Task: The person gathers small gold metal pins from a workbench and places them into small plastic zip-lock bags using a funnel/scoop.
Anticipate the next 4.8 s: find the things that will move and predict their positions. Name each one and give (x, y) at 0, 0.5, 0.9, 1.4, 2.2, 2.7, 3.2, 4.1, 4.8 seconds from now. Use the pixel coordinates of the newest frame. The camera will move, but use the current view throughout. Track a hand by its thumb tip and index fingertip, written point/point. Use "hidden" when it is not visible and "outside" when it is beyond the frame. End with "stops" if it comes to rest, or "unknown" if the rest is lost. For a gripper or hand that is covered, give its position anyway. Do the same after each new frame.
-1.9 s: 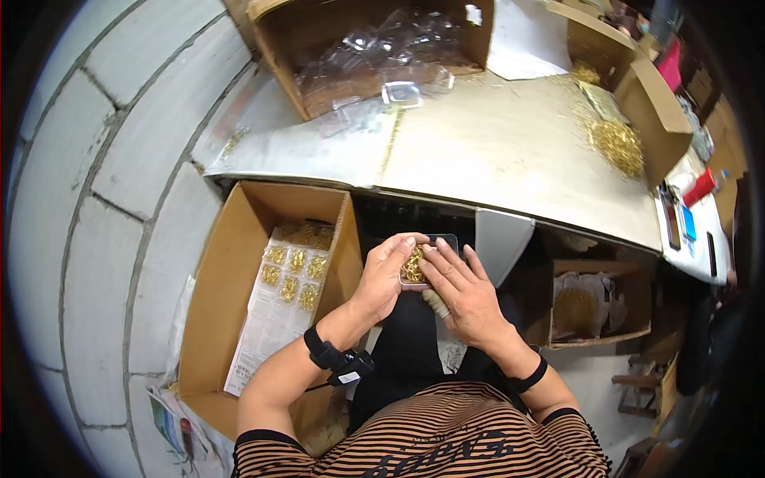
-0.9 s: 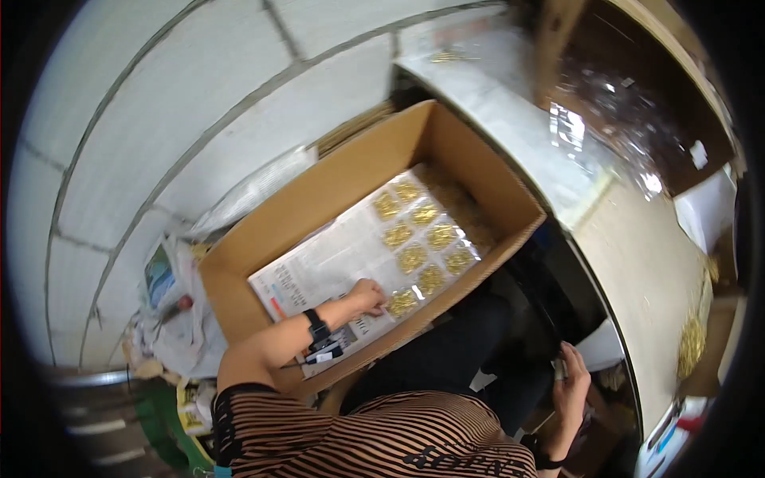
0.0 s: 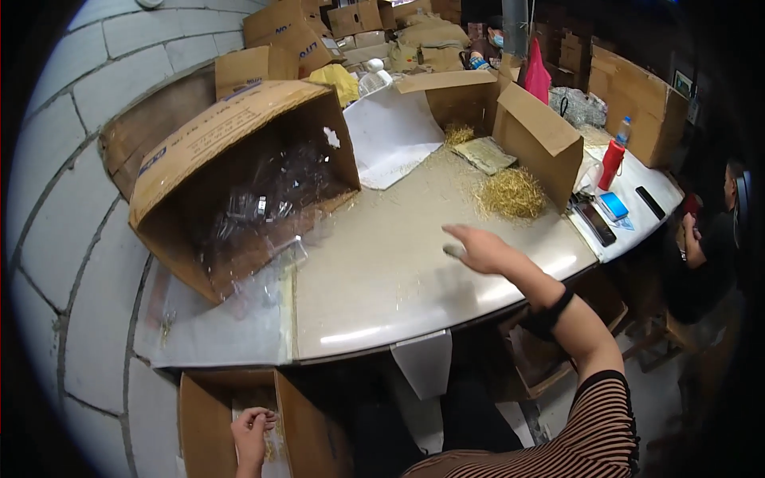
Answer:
clear plastic pin box: hidden hidden hidden hidden (315, 290) (335, 296) (315, 295) (382, 365) (432, 408)
small batch of gold pins: hidden hidden (393, 212) (422, 267) (422, 280) (425, 269) (425, 269) (425, 269) (411, 304)
left hand: (261, 415)/(266, 411) (293, 352)/(287, 321) (285, 278)/(281, 242) (283, 238)/(281, 220) (297, 300)/(288, 277) (324, 290)/(321, 283) (305, 294)/(307, 285) (374, 347)/(382, 342) (410, 386)/(432, 384)
right hand: (447, 248)/(446, 228) (440, 175)/(448, 170) (397, 179)/(408, 162) (413, 267)/(402, 242) (388, 271)/(382, 242) (347, 277)/(346, 266) (320, 288)/(320, 284) (389, 355)/(382, 347) (406, 328)/(405, 304)

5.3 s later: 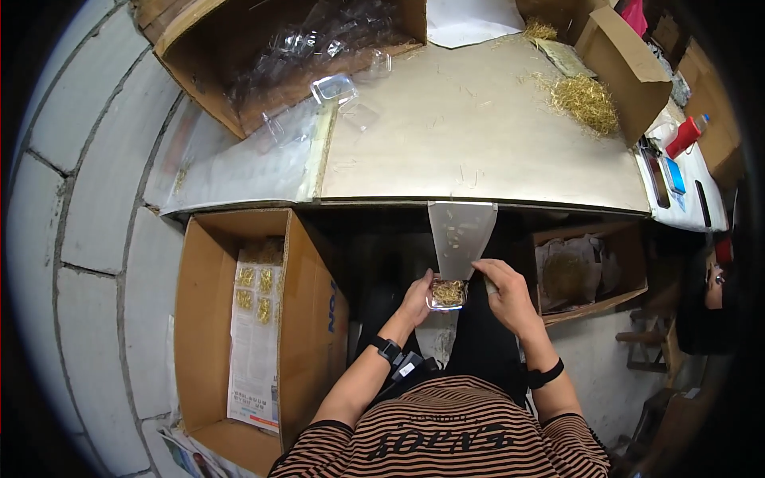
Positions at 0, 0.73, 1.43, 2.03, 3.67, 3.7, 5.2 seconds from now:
clear plastic pin box: (447, 294) (430, 307) (422, 283) (424, 288) (447, 305) (447, 303) (427, 312)
small batch of gold pins: (447, 292) (432, 307) (423, 284) (425, 289) (446, 304) (447, 302) (426, 311)
left hand: (429, 268)/(449, 274) (429, 296)/(433, 293) (421, 276)/(424, 274) (422, 278)/(426, 277) (433, 282)/(448, 284) (433, 283)/(448, 284) (410, 295)/(426, 297)
right hand: (489, 279)/(478, 264) (511, 139)/(505, 123) (476, 103)/(477, 94) (429, 107)/(433, 90) (471, 318)/(464, 295) (476, 311)/(471, 290) (442, 179)/(430, 160)

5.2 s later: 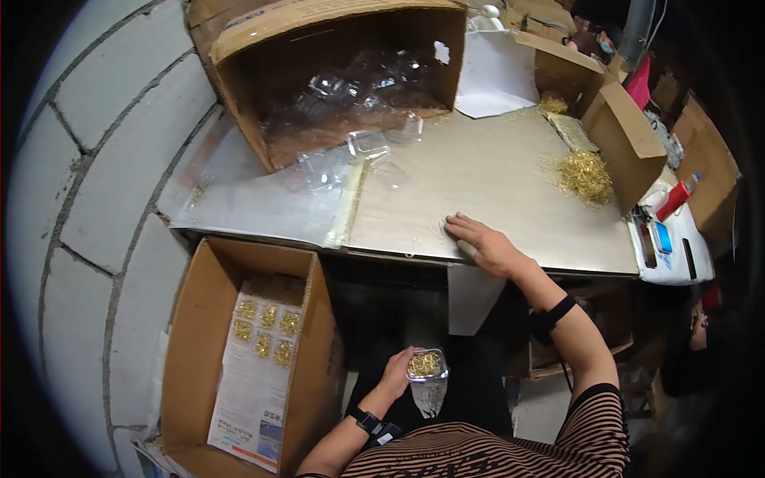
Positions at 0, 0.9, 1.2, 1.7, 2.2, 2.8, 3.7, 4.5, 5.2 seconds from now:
clear plastic pin box: (427, 364) (448, 354) (452, 350) (453, 346) (447, 356) (413, 346) (246, 348) (285, 378) (284, 381)
small batch of gold pins: (426, 363) (447, 353) (452, 348) (454, 344) (446, 356) (412, 346) (246, 348) (268, 368) (286, 382)
left hand: (412, 348)/(426, 350) (434, 334)/(449, 340) (437, 329)/(451, 334) (439, 321)/(452, 325) (434, 333)/(450, 341) (403, 319)/(417, 320) (226, 338)/(238, 337) (293, 366)/(270, 364) (289, 380)/(287, 376)
right hand: (460, 244)/(450, 225) (490, 220)/(482, 199) (464, 258)/(460, 235) (465, 268)/(456, 247) (503, 347)/(500, 333) (428, 354)/(428, 314) (479, 299)/(479, 270) (461, 321)/(447, 298) (465, 323)/(451, 301)

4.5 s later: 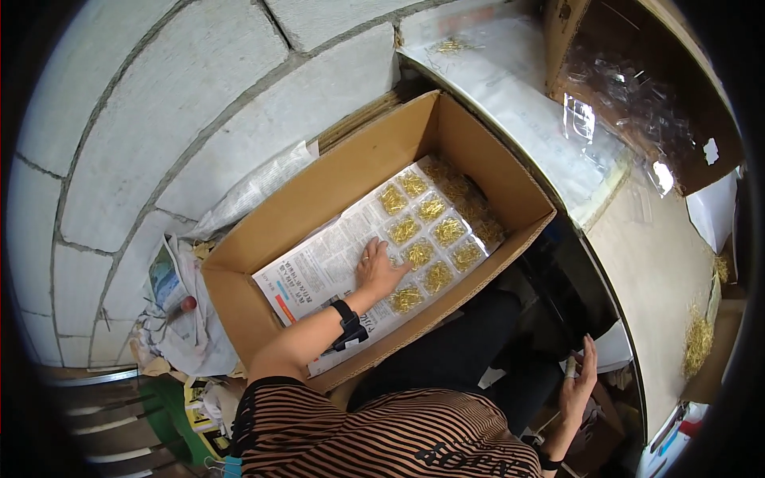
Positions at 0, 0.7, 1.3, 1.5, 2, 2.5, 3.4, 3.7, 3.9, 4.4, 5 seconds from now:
small batch of gold pins: (393, 256) (391, 276) (390, 274) (390, 274) (390, 273) (387, 273) (387, 273) (387, 273) (387, 273) (387, 273) hidden
left hand: (406, 265)/(383, 244) (392, 275)/(394, 270) (400, 275)/(399, 274) (397, 275)/(397, 273) (385, 272)/(384, 273) (378, 259)/(376, 258) (380, 266)/(389, 258) (375, 264)/(389, 253) (375, 268)/(392, 258) (365, 268)/(365, 268) (325, 237)/(326, 231)
right hand: (576, 360)/(587, 336) (575, 364)/(585, 340) (566, 366)/(571, 342) (563, 367)/(567, 346) (562, 369)/(564, 349) (560, 370)/(562, 350) (559, 371)/(561, 353) (560, 371)/(562, 352) (559, 370)/(561, 352) (560, 371)/(562, 352) (545, 385)/(555, 368)

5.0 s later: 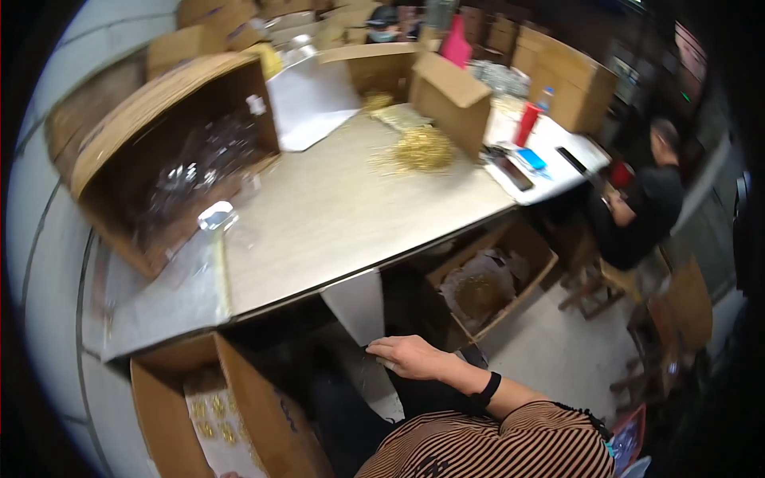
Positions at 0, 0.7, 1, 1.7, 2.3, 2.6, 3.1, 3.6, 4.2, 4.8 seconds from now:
large heap of gold pins: (422, 149) (441, 147) (393, 171) (352, 219) (362, 190) (355, 188) (378, 178) (395, 194) (383, 198) (388, 168)
folded printed paper scoop: (400, 117) (400, 117) (400, 117) (430, 104) (461, 136) (472, 146) (405, 100) (413, 131) (396, 123) (408, 97)
left hand: (235, 468)/(231, 465) (280, 280)/(282, 271) (324, 231)/(320, 209) (316, 239)/(312, 218) (340, 204)/(332, 185) (373, 200)/(370, 184) (388, 184)/(374, 178) (370, 188)/(359, 172) (383, 190)/(363, 177) (324, 212)/(306, 200)
right hand: (388, 360)/(373, 347) (448, 129)/(458, 115) (404, 166)/(410, 148) (445, 139)/(446, 141) (485, 177)/(482, 174) (492, 187)/(486, 186) (406, 149)/(404, 163) (410, 172)/(412, 175) (402, 155)/(398, 172) (412, 131)/(411, 139)

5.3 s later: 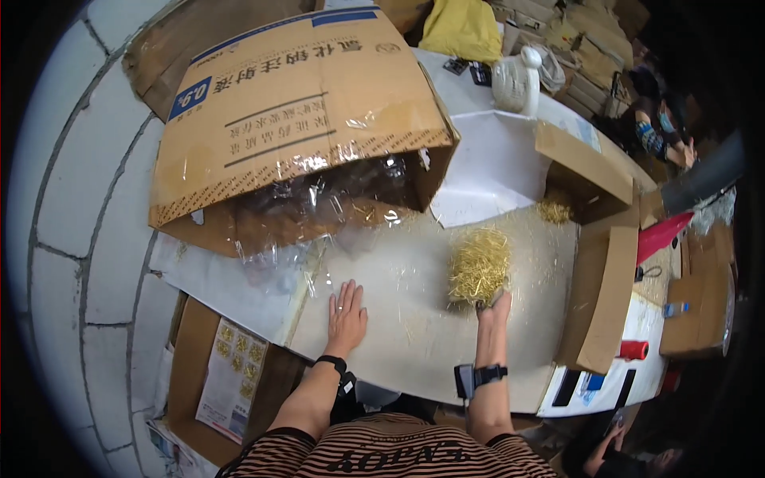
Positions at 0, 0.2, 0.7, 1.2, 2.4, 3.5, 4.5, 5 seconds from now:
large heap of gold pins: (479, 264) (473, 259) (504, 268) (546, 271) (447, 266) (541, 278) (521, 268) (534, 260)
folded printed paper scoop: (480, 299) (463, 290) (493, 305) (570, 287) (466, 293) (525, 300) (501, 287) (555, 272)
right hand: (504, 278)/(494, 267) (493, 282)/(483, 269) (520, 286)/(513, 277) (568, 274)/(565, 271) (483, 266)/(475, 267) (552, 299)/(548, 287) (534, 286)/(532, 279) (566, 264)/(564, 267)

